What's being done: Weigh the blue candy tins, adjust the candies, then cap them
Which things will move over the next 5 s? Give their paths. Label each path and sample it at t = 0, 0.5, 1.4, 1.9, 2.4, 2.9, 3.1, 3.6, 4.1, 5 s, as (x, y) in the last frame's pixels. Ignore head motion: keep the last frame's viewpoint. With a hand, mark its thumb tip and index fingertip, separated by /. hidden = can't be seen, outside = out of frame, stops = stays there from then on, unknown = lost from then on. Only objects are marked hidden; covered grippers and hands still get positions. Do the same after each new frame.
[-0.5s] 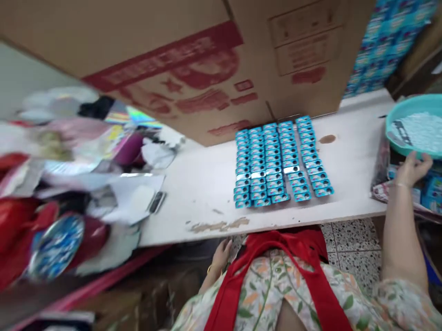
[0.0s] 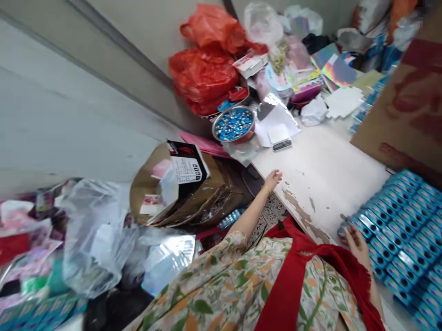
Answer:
metal bowl of blue caps: (234, 125) (233, 130) (334, 187) (331, 185) stops
handful of blue and silver caps: hidden hidden hidden hidden (338, 192) (338, 201) (349, 212) (407, 232) (422, 223) (421, 222)
left hand: (283, 174)/(280, 172) (243, 141)/(243, 143) (318, 188)/(313, 180) (331, 185)/(331, 178) (331, 180)/(331, 179) (335, 193)/(337, 191) (350, 205)/(351, 202) (392, 184)/(391, 184) (401, 172)/(387, 174) (413, 188)/(402, 188)
right hand: (345, 233)/(347, 224) (314, 197)/(317, 196) (349, 201)/(350, 194) (330, 179)/(331, 181) (341, 180)/(335, 183) (342, 186)/(334, 189) (355, 198)/(346, 199) (419, 221)/(400, 217) (427, 211)/(412, 208) (425, 211)/(412, 210)

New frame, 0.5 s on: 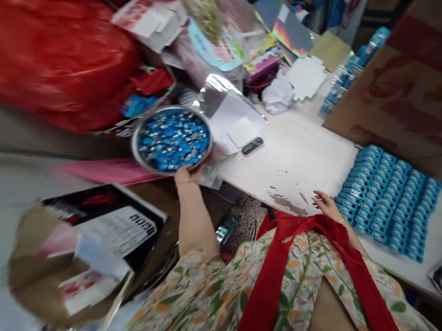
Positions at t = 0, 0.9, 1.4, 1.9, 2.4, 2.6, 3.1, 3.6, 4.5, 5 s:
metal bowl of blue caps: (173, 141) (322, 176) (317, 173) stops
handful of blue and silver caps: hidden hidden hidden (325, 178) (328, 188) (339, 194) (380, 195) (387, 185) (386, 185) (390, 182)
left hand: (200, 156)/(201, 157) (308, 182)/(301, 175) (316, 172)/(313, 165) (319, 172)/(316, 169) (325, 182)/(326, 179) (340, 190)/(339, 186) (362, 157)/(362, 158) (364, 142)/(354, 146) (377, 158)/(368, 158) (357, 154)/(353, 142)
right hand: (314, 199)/(313, 193) (339, 187)/(337, 179) (315, 168)/(314, 168) (325, 167)/(320, 170) (328, 172)/(322, 177) (341, 180)/(334, 184) (386, 185)/(373, 184) (390, 176)/(379, 175) (389, 176)/(379, 176) (394, 172)/(383, 175)

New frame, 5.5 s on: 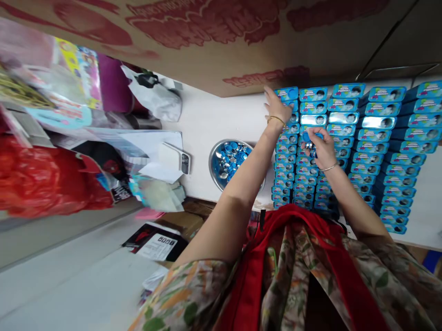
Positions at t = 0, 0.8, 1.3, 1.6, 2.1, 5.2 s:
handful of blue and silver caps: (310, 146) (312, 157) (307, 157) (310, 163) (309, 163) (304, 180)
right hand: (308, 129)/(310, 134) (311, 136)/(304, 143) (307, 135)/(303, 144) (306, 146)/(303, 148) (304, 150)/(308, 136) (298, 171)/(303, 165)

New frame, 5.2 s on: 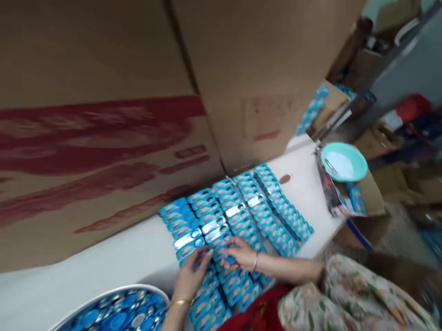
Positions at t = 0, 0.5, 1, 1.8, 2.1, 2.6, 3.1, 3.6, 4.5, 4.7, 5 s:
handful of blue and silver caps: (227, 255) (246, 267) (262, 264) (243, 258) (241, 264) (244, 263) (241, 266) (245, 269) (246, 278) stops
left hand: (212, 249)/(216, 251) (239, 263)/(238, 249) (232, 266)/(225, 265) (214, 244)/(206, 249) (237, 256)/(235, 256) (220, 252)/(212, 257) (236, 257)/(233, 253) (216, 262)/(217, 262) (241, 267)/(241, 266) (225, 266)/(225, 267) (230, 259)/(217, 269)
right hand: (211, 250)/(219, 243) (237, 250)/(240, 255) (251, 255)/(246, 254) (235, 246)/(234, 254) (230, 253)/(234, 258) (234, 253)/(236, 263) (231, 249)/(236, 263) (231, 253)/(236, 268) (229, 259)/(235, 272) (230, 261)/(235, 273) (233, 263)/(230, 270)

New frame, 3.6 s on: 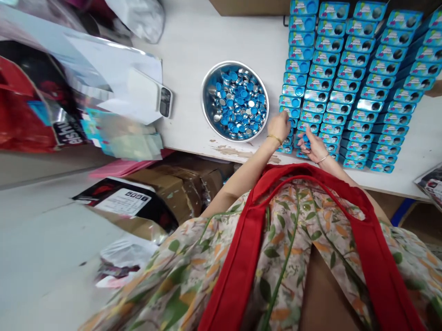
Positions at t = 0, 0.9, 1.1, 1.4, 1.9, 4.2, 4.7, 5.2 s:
handful of blue and silver caps: (306, 143) (303, 149) (305, 146) (305, 149) (303, 152) hidden hidden hidden
handful of blue and silver caps: hidden hidden hidden hidden hidden hidden (255, 103) (257, 117)
left hand: (288, 121)/(289, 121) (301, 140)/(302, 140) (291, 130)/(291, 130) (295, 130)/(284, 128) (300, 143)/(299, 143) (267, 153)/(266, 157) (264, 149)/(265, 153) (247, 116)/(249, 111)
right hand: (308, 121)/(300, 136) (304, 122)/(298, 138) (303, 126)/(298, 138) (306, 128)/(295, 134) (306, 125)/(295, 131) (251, 124)/(247, 103) (244, 95)/(247, 98) (251, 101)/(246, 108)

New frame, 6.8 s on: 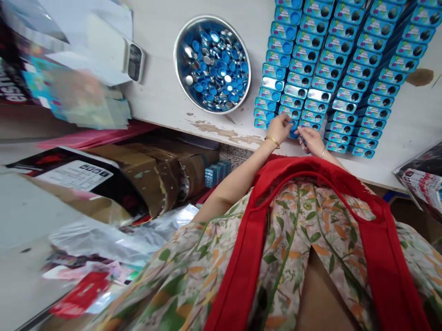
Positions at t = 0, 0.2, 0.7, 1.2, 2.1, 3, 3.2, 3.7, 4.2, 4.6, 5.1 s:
handful of blue and silver caps: (303, 143) (309, 143) (309, 142) (312, 138) (309, 133) (311, 130) (311, 125) (313, 127) (309, 126) (312, 125) (310, 122)
right hand: (297, 124)/(297, 135) (302, 127)/(299, 131) (303, 122)/(302, 133) (308, 124)/(303, 127) (310, 110)/(306, 124) (313, 106)/(308, 122) (317, 98)/(306, 119) (326, 100)/(306, 122) (311, 100)/(305, 120) (316, 98)/(309, 115) (310, 101)/(308, 115)

